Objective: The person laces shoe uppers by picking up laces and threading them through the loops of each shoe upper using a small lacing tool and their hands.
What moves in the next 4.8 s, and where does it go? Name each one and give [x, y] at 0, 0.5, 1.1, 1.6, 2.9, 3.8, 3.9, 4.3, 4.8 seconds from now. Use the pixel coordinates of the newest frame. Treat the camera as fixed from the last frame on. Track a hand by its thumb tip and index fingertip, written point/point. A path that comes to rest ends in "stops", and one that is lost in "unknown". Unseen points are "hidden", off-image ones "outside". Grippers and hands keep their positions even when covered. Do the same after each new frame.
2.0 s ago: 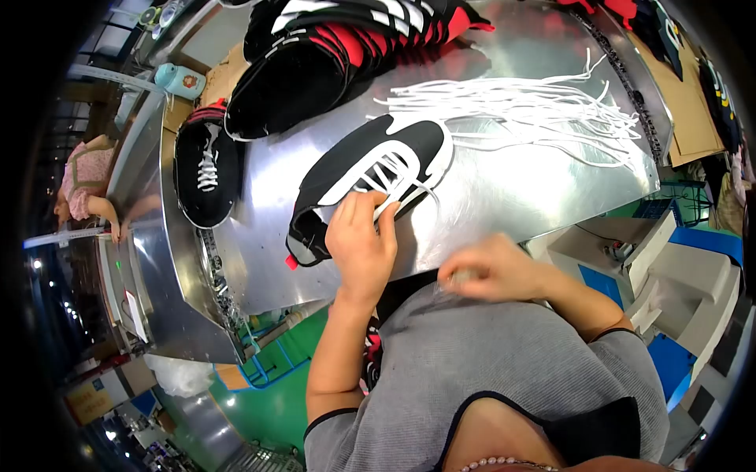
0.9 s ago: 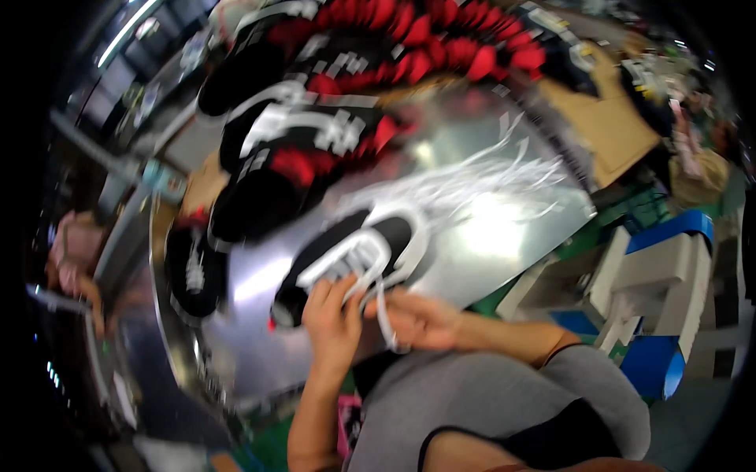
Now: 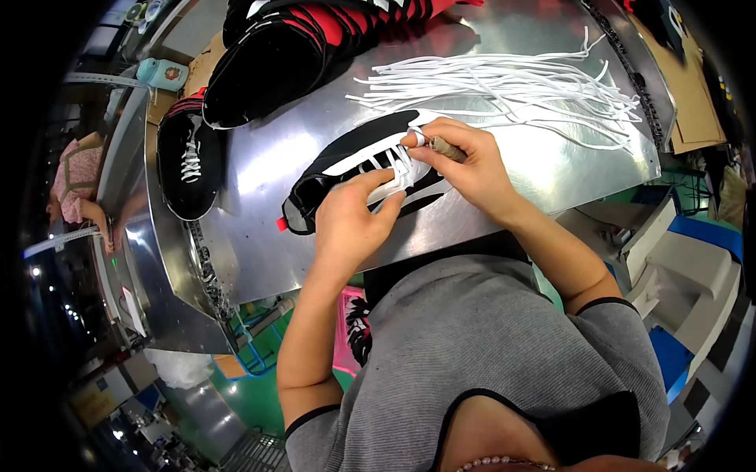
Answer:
black and white shoe upper: [369, 169] [370, 164] [380, 166] [384, 162] [367, 195] [384, 191] [384, 188] stops
small lacing tool: [445, 147] [439, 150] [440, 160] [461, 193] hidden [445, 148] [439, 143] [432, 148] [434, 156]
white shoelace: [399, 159] [408, 153] [414, 158] [418, 152] [406, 207] [421, 187] [419, 185] [421, 193] [422, 192]
left hand: [401, 195]/[389, 176] [409, 187]/[393, 178] [417, 190]/[399, 179] [418, 183]/[399, 176] [406, 217]/[405, 214] [409, 221]/[397, 192] [392, 205]/[372, 176] [386, 175]/[375, 156] [403, 182]/[377, 164]
right hand: [412, 152]/[407, 141] [414, 155]/[415, 136] [426, 167]/[425, 142] [449, 196]/[455, 181] [414, 199]/[411, 183] [419, 163]/[416, 156] [413, 160]/[412, 154] [411, 165]/[412, 162] [423, 168]/[427, 148]

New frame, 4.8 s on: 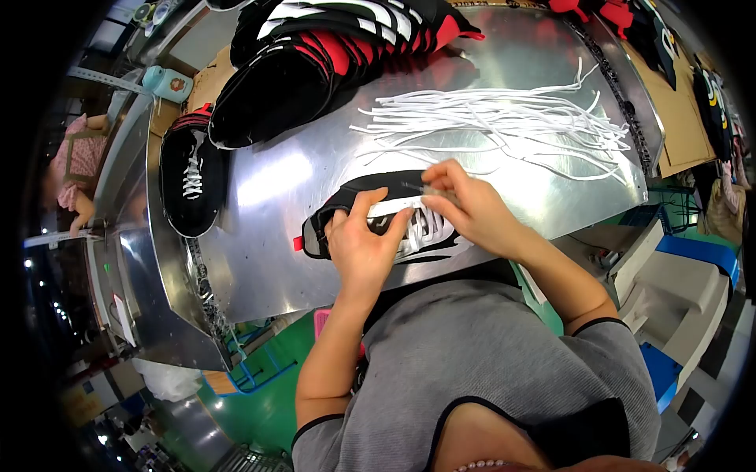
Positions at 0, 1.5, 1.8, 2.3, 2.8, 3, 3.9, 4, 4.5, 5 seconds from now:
black and white shoe upper: [390, 216] [400, 221] [401, 214] [395, 216] [401, 220] [398, 213] [413, 213] [415, 214] [404, 215] [403, 210]
small lacing tool: [435, 191] hidden hidden [458, 201] hidden hidden hidden hidden [449, 210] [440, 214]
white shoelace: [423, 225] [421, 236] [424, 227] [425, 229] [431, 242] [420, 243] [437, 222] [436, 219] [425, 237] [419, 236]
left hand: [404, 214]/[380, 196] [401, 219]/[370, 184] [401, 217]/[377, 184] [397, 220]/[380, 193] [404, 230]/[391, 206] [398, 221]/[387, 196] [419, 209]/[381, 172] [418, 226]/[395, 180] [415, 229]/[396, 191] [416, 220]/[396, 188]
right hand: [425, 202]/[428, 184] [418, 194]/[417, 185] [422, 187]/[421, 179] [442, 209]/[441, 202] [434, 222]/[440, 214] [415, 216]/[420, 208] [437, 178]/[432, 169] [443, 175]/[441, 163] [428, 222]/[422, 207] [429, 219]/[422, 211]

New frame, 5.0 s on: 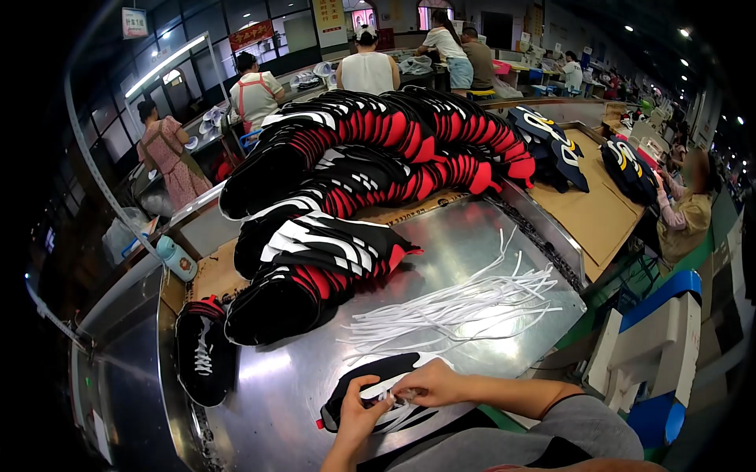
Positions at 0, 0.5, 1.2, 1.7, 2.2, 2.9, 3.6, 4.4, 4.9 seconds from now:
black and white shoe upper: [384, 394] [388, 385] [389, 384] [388, 380] [390, 380] [388, 394] [356, 396] [193, 330] [192, 331]
small lacing tool: [410, 393] [425, 404] [430, 402] [422, 390] [426, 398] [418, 355] [442, 325] [360, 348] [339, 344]
white shoelace: [398, 409] [402, 388] [407, 387] [405, 379] [406, 380] [410, 389] [280, 372] [188, 341] [190, 339]
white shoelace: hidden hidden hidden hidden hidden hidden [442, 358] [375, 381] [361, 387]
left hand: [394, 399]/[377, 381] [373, 386]/[366, 369] [391, 408]/[385, 398] [401, 402]/[390, 395] [400, 401]/[392, 392] [402, 418]/[393, 409] [310, 424]/[320, 408] [222, 315]/[203, 303] [212, 333]/[210, 330]
right hand: [403, 398]/[397, 393] [405, 422]/[400, 417] [414, 406]/[418, 406] [403, 397]/[407, 390] [420, 400]/[425, 397] [417, 360]/[415, 352] [430, 328]/[427, 325] [351, 354]/[353, 347] [329, 363]/[324, 355]

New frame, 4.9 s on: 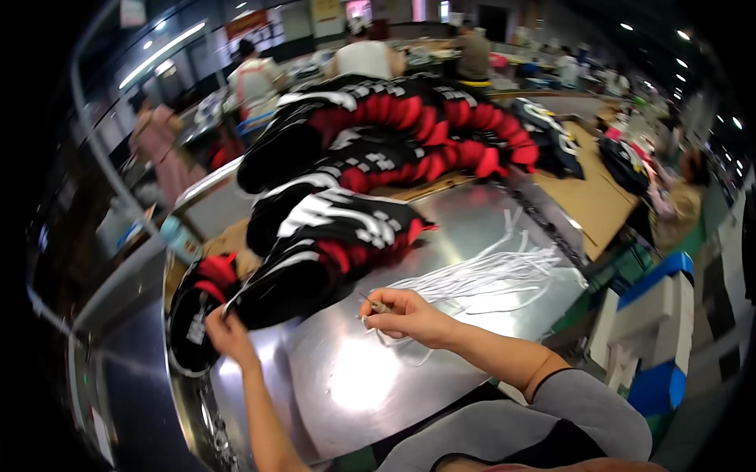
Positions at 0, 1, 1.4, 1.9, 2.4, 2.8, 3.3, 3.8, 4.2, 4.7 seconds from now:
black and white shoe upper: [301, 271] [322, 389] [330, 391] [352, 387] [344, 393] [347, 396] [338, 379] [346, 382] [329, 362] [270, 352]
small lacing tool: [379, 307] [374, 371] [390, 354] [403, 370] [400, 372] [389, 366] [392, 345] [394, 323] hidden hidden
white shoelace: [402, 348] [416, 391] [410, 388] [401, 397] [386, 390] [397, 402] [392, 403] [402, 395] [359, 368] [383, 346]
left hand: [228, 312]/[226, 308] [324, 393]/[315, 384] [340, 371]/[358, 376] [377, 378]/[384, 371] [370, 381]/[370, 371] [378, 389]/[376, 376] [350, 386]/[357, 379] [372, 412]/[356, 400] [351, 384]/[347, 377] [295, 396]/[280, 383]
right hand: [370, 326]/[364, 319] [363, 376]/[364, 379] [376, 357]/[375, 359] [388, 379]/[391, 381] [392, 375]/[389, 373] [394, 363]/[387, 359] [413, 344]/[399, 330] [378, 335]/[379, 324] [366, 384]/[367, 383] [466, 377]/[462, 372]

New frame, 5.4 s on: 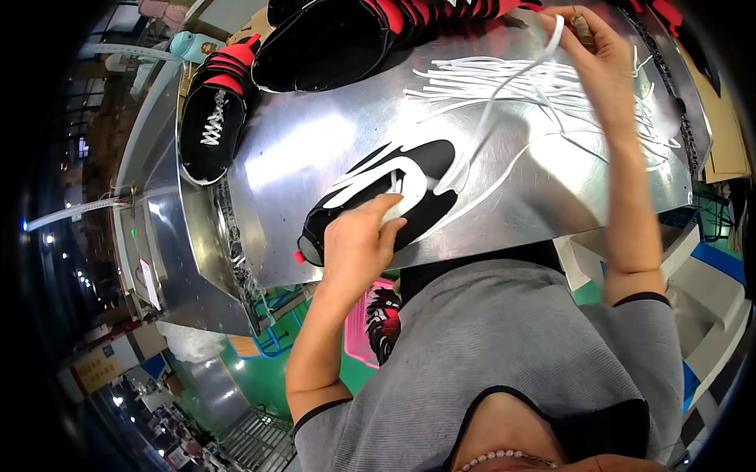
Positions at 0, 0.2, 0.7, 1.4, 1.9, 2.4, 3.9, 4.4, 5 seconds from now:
black and white shoe upper: [380, 201] [353, 167] [393, 194] [400, 180] [410, 187] [400, 195] [443, 185] [425, 172] [419, 163]
small lacing tool: [581, 28] [546, 60] [448, 155] [464, 188] hidden hidden [538, 137] [527, 120] [475, 151]
white shoelace: [490, 106] [461, 105] [425, 177] [434, 153] [432, 157] [470, 223] [341, 195] [433, 175] [457, 170]
left hand: [399, 218]/[391, 197] [365, 186]/[354, 167] [410, 203]/[406, 189] [428, 175]/[413, 185] [434, 197]/[434, 180] [426, 223]/[428, 203] [183, 247]/[183, 245] [402, 185]/[400, 185] [430, 151]/[423, 146]
right hand: [551, 20]/[541, 14] [625, 130]/[598, 115] [417, 168]/[418, 154] [457, 191]/[462, 181] [436, 189]/[440, 165] [460, 163]/[466, 131] [513, 150]/[515, 133] [499, 124]/[507, 113] [453, 162]/[449, 157]

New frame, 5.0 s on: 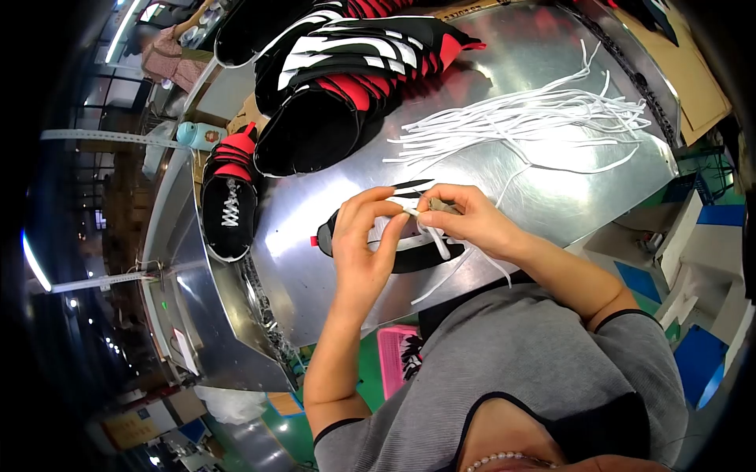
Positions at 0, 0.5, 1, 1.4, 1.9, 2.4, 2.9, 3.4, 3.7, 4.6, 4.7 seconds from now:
black and white shoe upper: [393, 230] [400, 234] [404, 236] [404, 236] [424, 238] [428, 235] [417, 232] [417, 224] [412, 228] [419, 244] [419, 243]
small lacing tool: [441, 206] [444, 208] [453, 210] hidden hidden hidden [438, 168] [456, 238] [447, 236] [441, 238] [435, 233]
white shoelace: [428, 227] [439, 240] [445, 239] [442, 239] [451, 233] [411, 219] [435, 230] [437, 216] [431, 219] [434, 255] [431, 253]
left hand: [401, 218]/[396, 215] [410, 204]/[420, 225] [422, 225]/[417, 225] [425, 234]/[427, 239] [431, 231]/[424, 218] [354, 264]/[354, 259] [430, 259]/[424, 259] [428, 244]/[417, 237] [431, 247]/[421, 237] [433, 269]/[434, 263] [435, 269]/[433, 264]
right hand: [423, 221]/[421, 216] [432, 216]/[433, 196] [446, 217]/[448, 208] [442, 225]/[445, 219] [427, 192]/[423, 184] [432, 180]/[429, 170] [439, 174]/[433, 164] [461, 240]/[459, 226] [446, 236]/[449, 223] [436, 249]/[429, 239] [431, 241]/[419, 231]

